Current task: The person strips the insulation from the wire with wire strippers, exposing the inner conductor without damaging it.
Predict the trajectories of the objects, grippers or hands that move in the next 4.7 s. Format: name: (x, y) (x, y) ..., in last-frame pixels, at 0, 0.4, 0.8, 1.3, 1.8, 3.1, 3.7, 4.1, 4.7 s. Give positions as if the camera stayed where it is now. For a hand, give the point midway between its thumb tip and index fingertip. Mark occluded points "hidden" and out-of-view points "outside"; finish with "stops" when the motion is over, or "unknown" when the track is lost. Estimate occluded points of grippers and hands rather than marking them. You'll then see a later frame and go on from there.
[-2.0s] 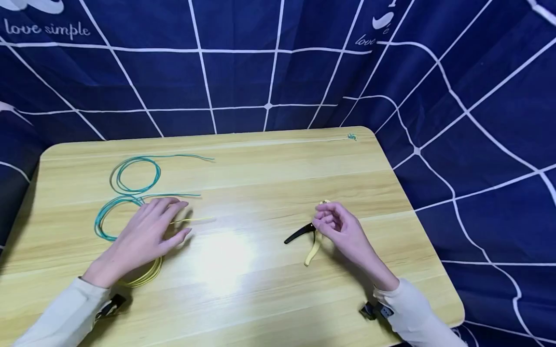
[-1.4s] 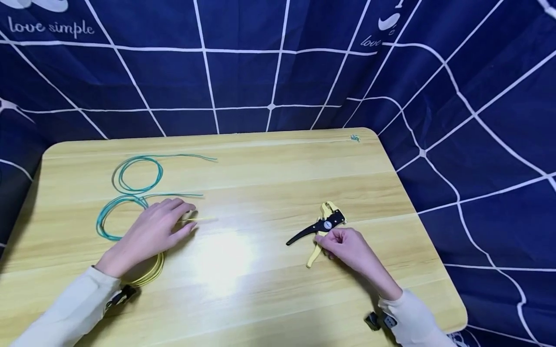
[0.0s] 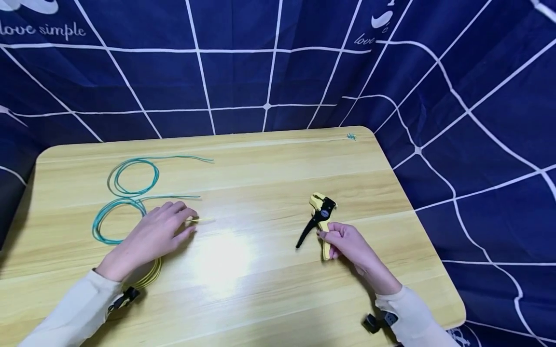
yellow and black wire stripper: (321, 218) (309, 215) (309, 206) (307, 203) (308, 201) (268, 214) (248, 216) (241, 218) (233, 220)
right hand: (329, 238) (323, 235) (322, 224) (317, 206) (303, 216) (267, 231) (251, 239) (245, 243) (239, 245)

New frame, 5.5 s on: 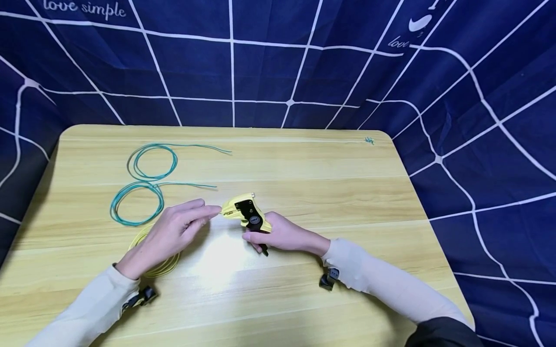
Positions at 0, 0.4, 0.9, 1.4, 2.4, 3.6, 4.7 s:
yellow and black wire stripper: (252, 217) (252, 216) (252, 215) (250, 214) (253, 214) (269, 208) (280, 206)
right hand: (255, 243) (255, 243) (255, 241) (255, 239) (251, 236) (271, 211) (284, 206)

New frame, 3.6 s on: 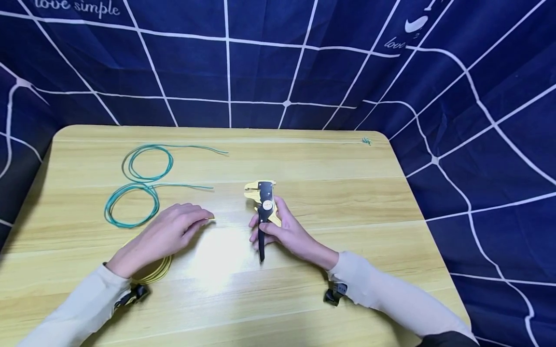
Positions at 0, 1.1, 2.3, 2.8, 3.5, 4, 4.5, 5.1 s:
yellow and black wire stripper: (266, 209) (277, 207) (282, 209) (279, 207) (279, 208) (276, 206) stops
left hand: (215, 221) (207, 223) (198, 183) (197, 182) (199, 188) stops
right hand: (267, 212) (280, 206) (286, 207) (284, 206) (281, 206) (276, 207) (271, 208) (266, 217)

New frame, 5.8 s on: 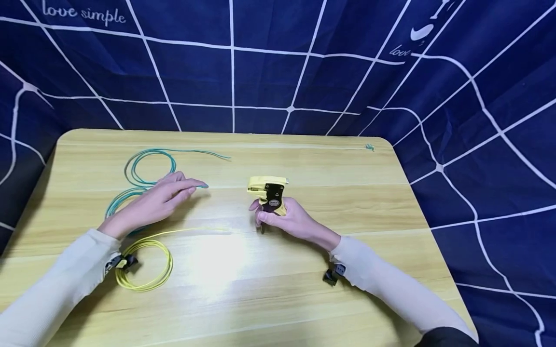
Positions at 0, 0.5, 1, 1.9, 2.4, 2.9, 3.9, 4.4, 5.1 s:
yellow and black wire stripper: (272, 199) (257, 196) (243, 196) (234, 196) stops
right hand: (262, 214) (252, 213) (242, 215) (234, 217) stops

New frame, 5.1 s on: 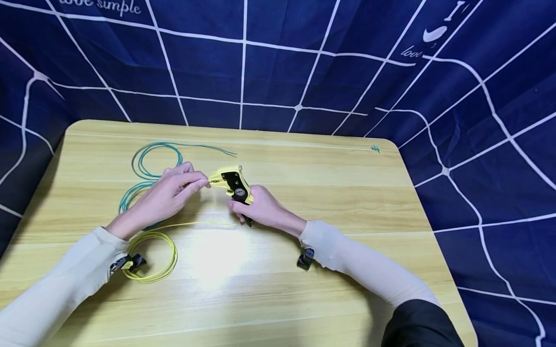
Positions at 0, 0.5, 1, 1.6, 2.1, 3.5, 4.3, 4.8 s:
yellow and black wire stripper: (238, 190) (239, 191) (238, 190) (238, 190) (237, 189) (254, 187) (267, 188) (273, 190)
right hand: (240, 210) (238, 210) (238, 210) (237, 212) (240, 210) (250, 204) (263, 194) (274, 194)

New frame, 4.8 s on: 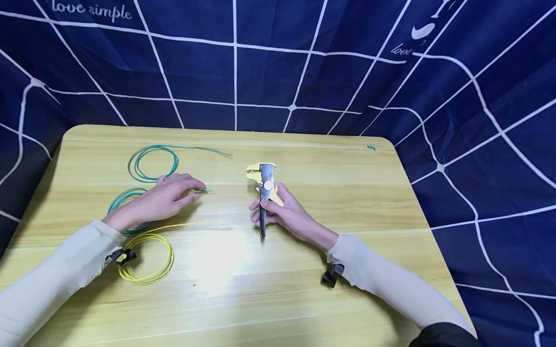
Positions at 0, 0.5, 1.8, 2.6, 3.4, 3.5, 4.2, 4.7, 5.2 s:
yellow and black wire stripper: (267, 190) (275, 185) (273, 179) (270, 182) (270, 182) (270, 180) (265, 176) (261, 171) (253, 168)
left hand: (209, 192) (208, 178) (216, 147) (222, 150) (225, 156) stops
right hand: (268, 193) (279, 187) (277, 181) (274, 184) (271, 184) (268, 185) (261, 185) (257, 185) (250, 181)

